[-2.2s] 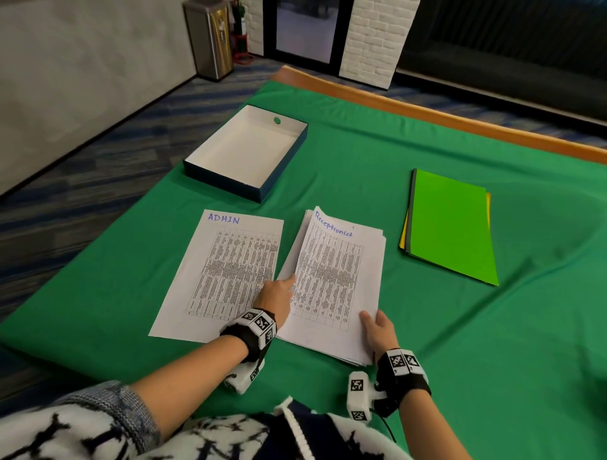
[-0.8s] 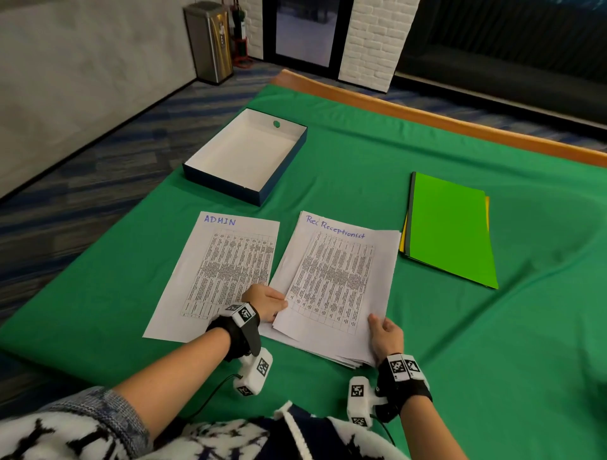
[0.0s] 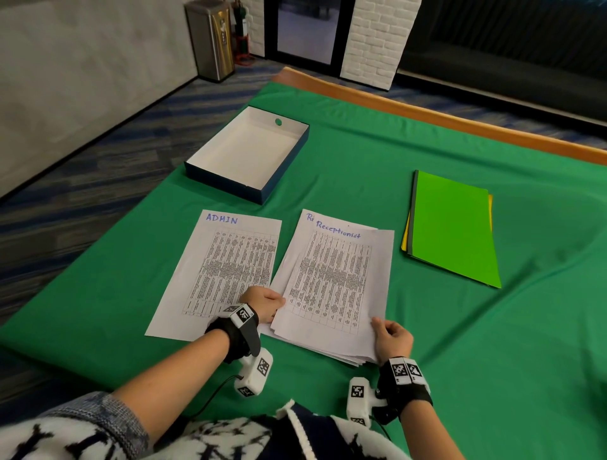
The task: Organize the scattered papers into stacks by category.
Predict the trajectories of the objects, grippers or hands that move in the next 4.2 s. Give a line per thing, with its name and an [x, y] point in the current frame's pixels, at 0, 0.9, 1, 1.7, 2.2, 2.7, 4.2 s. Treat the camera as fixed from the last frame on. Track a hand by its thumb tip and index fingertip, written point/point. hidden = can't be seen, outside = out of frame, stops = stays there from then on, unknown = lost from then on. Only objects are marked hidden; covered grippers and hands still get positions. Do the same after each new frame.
bunch of labeled printed papers: [334, 286] [345, 278] [352, 281] [368, 290] [359, 274] [355, 280] [357, 279]
left hand: [284, 301]/[282, 300] [308, 303]/[291, 274] [313, 310]/[315, 293] [287, 303]/[306, 295] [273, 301]/[277, 271] [276, 288]/[276, 287] [210, 282]/[166, 276]
right hand: [373, 319]/[373, 327] [380, 317]/[378, 321] [371, 317]/[379, 315] [375, 320]/[380, 313] [375, 321]/[383, 315] [384, 318]/[385, 316] [378, 316]/[375, 316]

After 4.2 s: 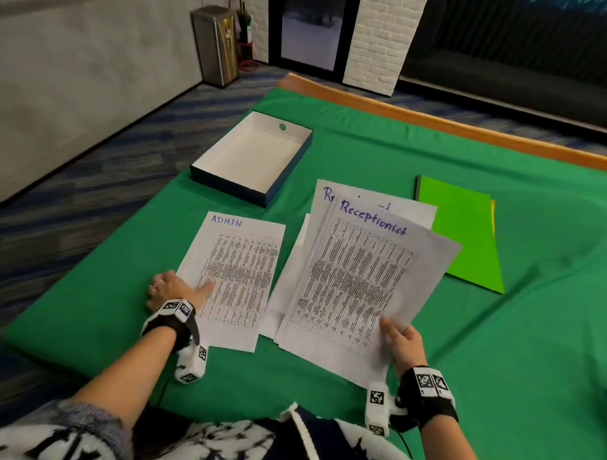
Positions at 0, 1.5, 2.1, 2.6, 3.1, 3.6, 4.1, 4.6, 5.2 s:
paper sheet labeled ADMIN: [232, 278] [423, 255] hidden hidden hidden hidden hidden hidden hidden
bunch of labeled printed papers: [360, 283] [415, 288] [348, 279] [371, 293] [358, 294] stops
paper sheet labeled H.R.: hidden [324, 266] [314, 271] [308, 273] [301, 271] [299, 272] [300, 271] [307, 271] [297, 274]
left hand: [214, 284]/[171, 278] [332, 299]/[341, 281] [312, 277]/[310, 260] [297, 303]/[279, 278] [293, 296]/[283, 282] [278, 289]/[281, 292] [285, 289]/[282, 272] [288, 289]/[279, 278] [273, 282]/[281, 279]
right hand: [381, 320]/[378, 320] [386, 304]/[389, 303] [374, 312]/[381, 303] [402, 326]/[409, 320] [387, 323]/[391, 319] stops

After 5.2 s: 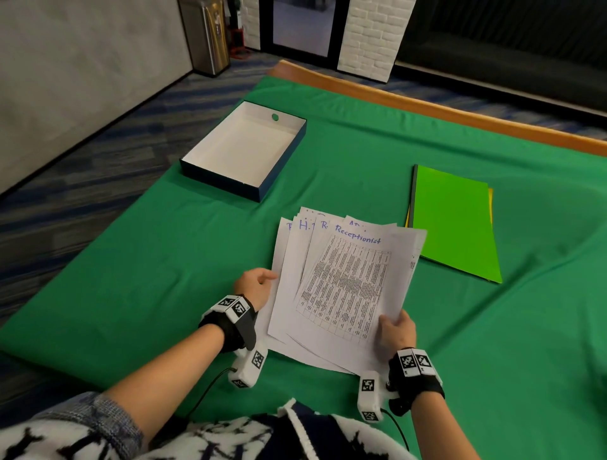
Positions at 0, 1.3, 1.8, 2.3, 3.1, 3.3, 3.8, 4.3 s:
bunch of labeled printed papers: [351, 288] [354, 293] [357, 295] [358, 299] [357, 295] [355, 296] [355, 301] [356, 301]
paper sheet labeled H.R.: [292, 270] [343, 286] [353, 295] [356, 308] [347, 324] [345, 334] [343, 323] [344, 320]
paper sheet labeled Receptionist: [282, 251] [282, 251] [296, 261] [381, 227] [347, 248] [339, 268] [349, 249] [354, 240]
left hand: [268, 278]/[276, 276] [296, 283]/[290, 269] [273, 279]/[279, 268] [303, 285]/[311, 278] [299, 316]/[312, 312] [304, 319]/[321, 318] [279, 292]/[276, 271] [252, 264]/[254, 262]

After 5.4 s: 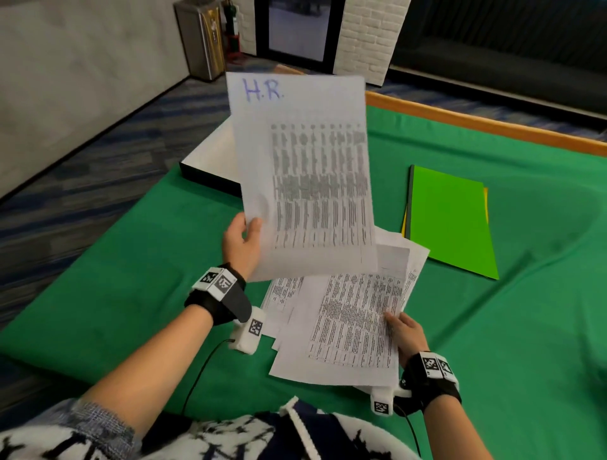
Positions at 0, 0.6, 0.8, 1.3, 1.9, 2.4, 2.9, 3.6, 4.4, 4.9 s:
bunch of labeled printed papers: [349, 313] [352, 304] [354, 301] [366, 301] [359, 300] [359, 303] [359, 309] [367, 299] [363, 298] [361, 291]
paper sheet labeled Receptionist: hidden hidden hidden hidden hidden hidden hidden hidden [365, 249] [364, 282]
paper sheet labeled H.R.: [305, 180] [345, 311] [352, 313] [363, 313] [357, 310] [356, 316] [355, 319] [352, 322] [347, 326] [348, 359]
paper sheet labeled Receptionist: [283, 299] [283, 299] [298, 263] [301, 268] [283, 272] [277, 258] [309, 178] [337, 295] [257, 202] [266, 162]
left hand: [257, 220]/[259, 225] [305, 306]/[298, 314] [291, 286]/[283, 278] [287, 290]/[276, 280] [256, 287]/[247, 279] [236, 265]/[239, 267] [248, 210]/[246, 207] [286, 307]/[303, 286] [217, 248]/[228, 225] [258, 219]/[257, 191]
right hand: [386, 317]/[381, 316] [380, 318]/[382, 314] [383, 324]/[381, 316] [395, 320]/[394, 314] [390, 318]/[389, 310] [387, 321]/[387, 316] [387, 322]/[387, 316] [392, 319]/[386, 315] [377, 334]/[381, 330] [379, 340]/[390, 339]

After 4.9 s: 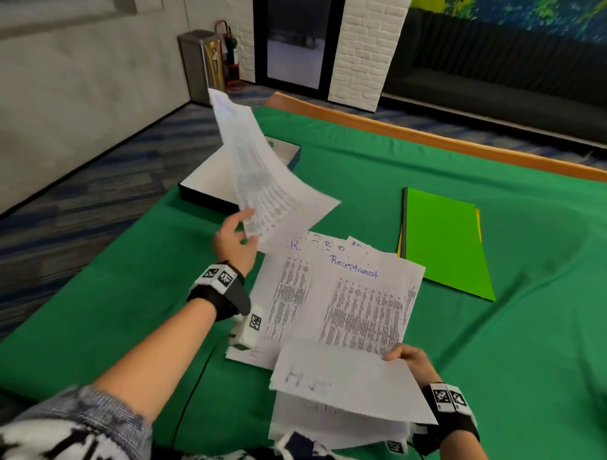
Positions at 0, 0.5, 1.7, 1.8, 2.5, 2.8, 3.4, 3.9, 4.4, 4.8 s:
bunch of labeled printed papers: [358, 313] [373, 306] [359, 327] [359, 329] [358, 333] [356, 358] [357, 334] [357, 324] stops
paper sheet labeled H.R.: [346, 384] [349, 362] [362, 334] [362, 336] [361, 338] [355, 375] hidden hidden hidden hidden
paper sheet labeled Receptionist: [264, 185] [332, 263] hidden hidden hidden hidden hidden hidden hidden hidden
paper sheet labeled H.R.: [281, 302] [281, 302] [288, 295] [289, 292] [301, 207] [348, 279] [375, 317] [376, 321] stops
paper sheet labeled H.R.: hidden hidden hidden hidden [284, 283] [284, 283] [284, 283] [281, 300] [285, 299] [288, 296]
left hand: [255, 240]/[254, 213] [288, 311]/[299, 280] [279, 326]/[261, 298] [275, 323]/[256, 295] [248, 231]/[247, 233] [295, 284]/[293, 276] [327, 320]/[327, 327] [261, 319]/[242, 292] [263, 311]/[256, 305] [255, 305]/[254, 299]
right hand: [378, 364]/[388, 363] [388, 348]/[386, 345] [390, 349]/[393, 335] [390, 349]/[393, 336] [391, 347]/[412, 320] [392, 345]/[385, 326] [386, 345]/[387, 340] stops

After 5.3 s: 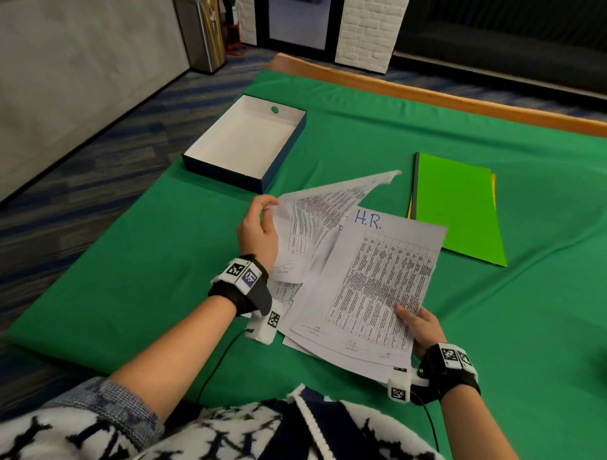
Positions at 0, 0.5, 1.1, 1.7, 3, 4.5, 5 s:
bunch of labeled printed papers: [365, 294] [368, 307] [363, 299] stops
paper sheet labeled H.R.: [377, 289] [378, 307] hidden hidden hidden hidden hidden
paper sheet labeled H.R.: [308, 220] [321, 221] [366, 297] [368, 300] [368, 301] hidden hidden
paper sheet labeled H.R.: hidden hidden [295, 245] [292, 257] [315, 193] [366, 295] [367, 295]
paper sheet labeled H.R.: hidden hidden hidden hidden [277, 299] [300, 259] [325, 196]
left hand: [266, 209]/[274, 202] [275, 242]/[275, 233] [309, 281]/[316, 272] [285, 288]/[258, 260] [258, 198]/[260, 184] [278, 277]/[270, 269] [280, 185]/[286, 183]

